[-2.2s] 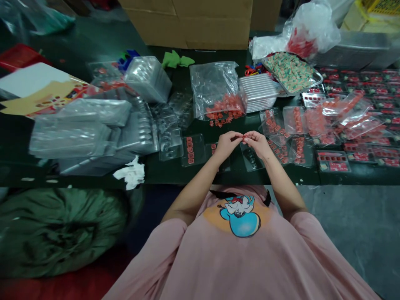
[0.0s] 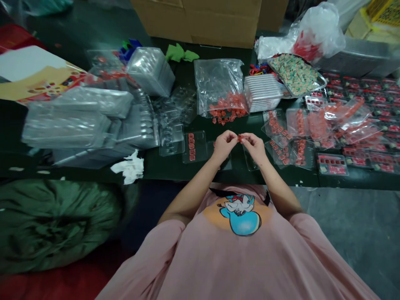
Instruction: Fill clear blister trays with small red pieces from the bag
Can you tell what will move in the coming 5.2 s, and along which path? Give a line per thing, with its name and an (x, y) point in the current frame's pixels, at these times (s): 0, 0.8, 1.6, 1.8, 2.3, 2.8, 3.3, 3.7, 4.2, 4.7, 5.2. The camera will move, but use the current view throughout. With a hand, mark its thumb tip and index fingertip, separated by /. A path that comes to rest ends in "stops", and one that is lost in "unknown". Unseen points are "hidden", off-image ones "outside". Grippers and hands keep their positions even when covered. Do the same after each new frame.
clear blister tray with red pieces: (254, 157) (254, 157) (254, 157) (254, 157) (254, 157) (254, 157) (254, 157) (254, 157) (254, 157) (255, 154) (244, 148)
small red piece: (239, 137) (240, 138) (239, 139) (239, 140) (240, 138) (237, 136) (241, 136) (247, 137) (252, 143) (251, 141) (245, 138)
left hand: (238, 139)/(236, 140) (240, 140)/(239, 138) (237, 140)/(239, 138) (237, 140)/(240, 139) (236, 138)/(240, 137) (234, 137)/(237, 131) (241, 142)/(240, 134) (245, 139)/(246, 135) (252, 145)/(253, 144) (250, 143)/(252, 143) (240, 136)/(242, 137)
right hand: (241, 140)/(240, 136) (240, 141)/(241, 141) (239, 143)/(239, 142) (238, 142)/(240, 141) (242, 139)/(244, 138) (243, 142)/(235, 139) (241, 140)/(239, 139) (247, 137)/(244, 137) (270, 134)/(269, 132) (259, 140)/(257, 136) (236, 121)/(230, 116)

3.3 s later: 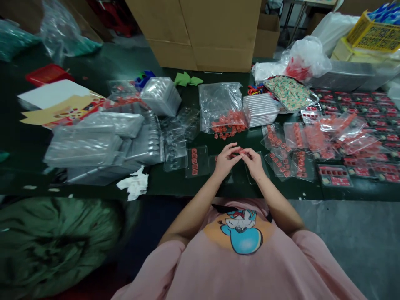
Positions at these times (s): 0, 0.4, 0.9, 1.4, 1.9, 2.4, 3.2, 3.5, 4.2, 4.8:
clear blister tray with red pieces: (255, 171) (255, 171) (255, 171) (256, 167) (245, 161) stops
small red piece: (242, 151) (246, 151) (253, 156) (251, 155) (246, 152) (241, 150) stops
small red piece: hidden hidden hidden hidden (233, 131) (234, 136) (242, 147) (242, 147) (242, 144) (243, 152)
left hand: (241, 156)/(241, 149) (246, 153)/(247, 149) (253, 158)/(254, 157) (251, 156)/(253, 157) (241, 150)/(243, 151) (232, 140)/(233, 136) (239, 147)/(241, 151) (241, 149)/(244, 146) (243, 146)/(242, 143) (243, 155)/(246, 154)
right hand: (242, 154)/(240, 153) (248, 152)/(244, 152) (269, 148)/(268, 146) (259, 153)/(257, 150) (237, 136)/(232, 132) (235, 138)/(234, 136) (244, 150)/(240, 146) (242, 149)/(243, 147) (248, 146)/(251, 144) (251, 146)/(253, 146)

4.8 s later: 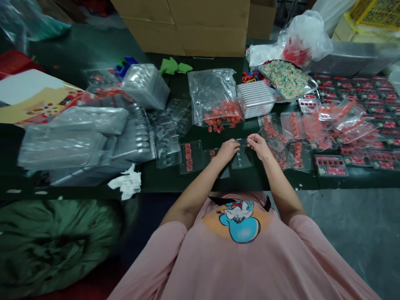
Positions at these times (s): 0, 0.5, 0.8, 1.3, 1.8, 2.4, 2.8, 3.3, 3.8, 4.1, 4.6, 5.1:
small red piece: hidden (227, 128) (223, 129) (236, 144) (238, 152) (237, 152) (237, 152) (237, 151) (237, 151) (237, 151) (237, 151) hidden
small red piece: hidden hidden hidden hidden hidden (235, 126) (235, 126) (232, 138) (237, 144) (238, 152) (238, 156) hidden
left hand: (239, 149)/(241, 148) (238, 149)/(240, 150) (233, 147)/(235, 145) (237, 144)/(235, 143) (238, 154)/(241, 154) (244, 152)/(243, 155) (239, 152)/(241, 148) (233, 142)/(231, 135) (237, 148)/(238, 143) (238, 153)/(238, 152) (239, 160)/(240, 158) (239, 161)/(240, 158)
right hand: (246, 139)/(248, 139) (229, 131)/(224, 129) (225, 131)/(221, 130) (237, 146)/(236, 146) (247, 148)/(247, 148) (237, 132)/(233, 129) (237, 129)/(233, 127) (230, 140)/(231, 140) (234, 147)/(237, 146) (242, 148)/(241, 146) (241, 142)/(241, 141) (222, 132)/(218, 130)

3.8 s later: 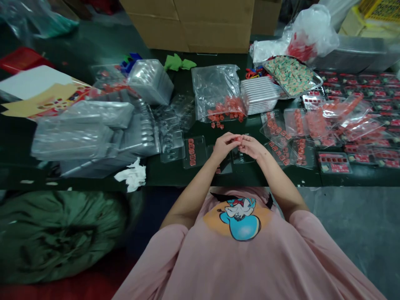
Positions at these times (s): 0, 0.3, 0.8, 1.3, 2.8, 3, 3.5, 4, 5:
small red piece: (240, 138) (241, 147) (241, 151) hidden (240, 154) stops
small red piece: hidden hidden hidden (223, 124) (238, 145) (238, 147) (239, 146) (240, 147) hidden
left hand: (240, 142)/(241, 138) (241, 148)/(240, 148) (242, 156)/(242, 154) (242, 157)/(243, 154) (237, 148)/(238, 144) (237, 149)/(238, 145) (237, 148)/(240, 145) (241, 148)/(240, 146) (246, 169)/(246, 158)
right hand: (237, 141)/(239, 141) (244, 142)/(244, 141) (244, 138)/(243, 136) (224, 128)/(221, 126) (238, 147)/(236, 148) (239, 147)/(236, 148) (241, 148)/(242, 144) (245, 147)/(246, 141) (240, 146)/(240, 134)

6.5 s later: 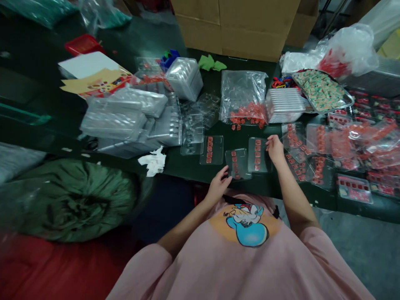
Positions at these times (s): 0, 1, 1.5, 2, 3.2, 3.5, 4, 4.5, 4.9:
clear blister tray with red pieces: (212, 150) (213, 153) (221, 157) (258, 154) (299, 145) (296, 139) stops
clear blister tray with red pieces: (238, 164) (213, 154) (222, 158) (260, 154) (300, 145) (297, 139) stops
clear blister tray with red pieces: (258, 155) (215, 153) (224, 158) (261, 154) (301, 144) (298, 138) (297, 138) stops
left hand: (230, 177)/(228, 167) (205, 158)/(194, 146) (213, 163)/(205, 153) (258, 157)/(249, 143) (294, 147)/(283, 139) (291, 134)/(281, 129) (299, 131)/(293, 126) (294, 135)/(286, 128) (257, 156)/(252, 143)
right hand: (270, 140)/(267, 140) (223, 146)/(229, 136) (226, 154)/(233, 143) (268, 152)/(273, 145) (311, 144)/(318, 133) (308, 135)/(316, 123) (307, 129)/(307, 120) (309, 132)/(312, 126) (259, 138)/(255, 129)

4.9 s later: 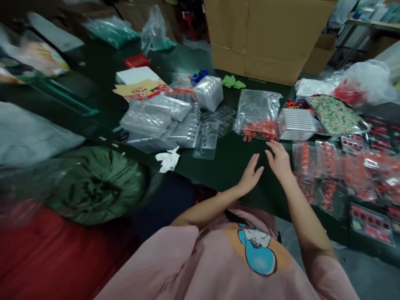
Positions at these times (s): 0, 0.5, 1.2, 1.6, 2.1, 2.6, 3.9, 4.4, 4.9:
clear blister tray: (205, 147) (207, 142) (259, 171) (265, 171) (264, 170) (262, 172) (268, 170) stops
clear blister tray: (207, 133) (200, 142) (237, 166) (244, 167) stops
clear blister tray: hidden hidden (211, 121) (211, 121) (212, 120) (225, 155) (225, 157) stops
small red piece: hidden hidden hidden hidden (249, 138) (250, 138) (268, 158) stops
left hand: (264, 168)/(261, 155) (206, 163)/(206, 155) (236, 183)/(240, 182) (236, 163)/(238, 159) (213, 127)/(215, 127) (225, 172)/(231, 170) (234, 175)/(233, 174) (239, 154)/(240, 151) (252, 141)/(254, 139)
right hand: (268, 150)/(266, 142) (211, 152)/(208, 150) (262, 189)/(260, 189) (268, 189)/(266, 188) (267, 180)/(264, 178) (253, 145)/(250, 138) (268, 161)/(266, 160) (266, 160)/(263, 160) (269, 153)/(267, 147)

